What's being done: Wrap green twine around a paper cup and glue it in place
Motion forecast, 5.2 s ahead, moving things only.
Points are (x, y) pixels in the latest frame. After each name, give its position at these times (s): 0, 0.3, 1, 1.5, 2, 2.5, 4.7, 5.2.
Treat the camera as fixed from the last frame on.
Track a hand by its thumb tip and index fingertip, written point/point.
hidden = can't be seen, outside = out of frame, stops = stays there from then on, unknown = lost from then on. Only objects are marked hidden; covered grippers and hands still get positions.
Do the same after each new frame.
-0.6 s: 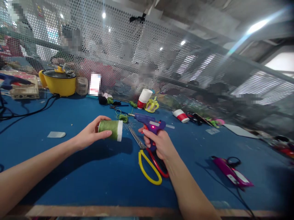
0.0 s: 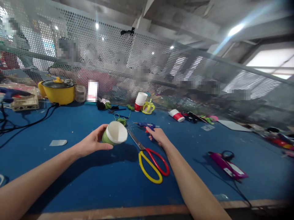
paper cup wrapped in green twine: (114, 134) (116, 135) (117, 142) (114, 140) (114, 139) (115, 140) (128, 130) (128, 130)
left hand: (113, 146)/(114, 128) (114, 148)/(116, 126) (116, 153)/(119, 129) (112, 148)/(119, 129) (115, 148)/(118, 126) (116, 151)/(117, 128) unknown

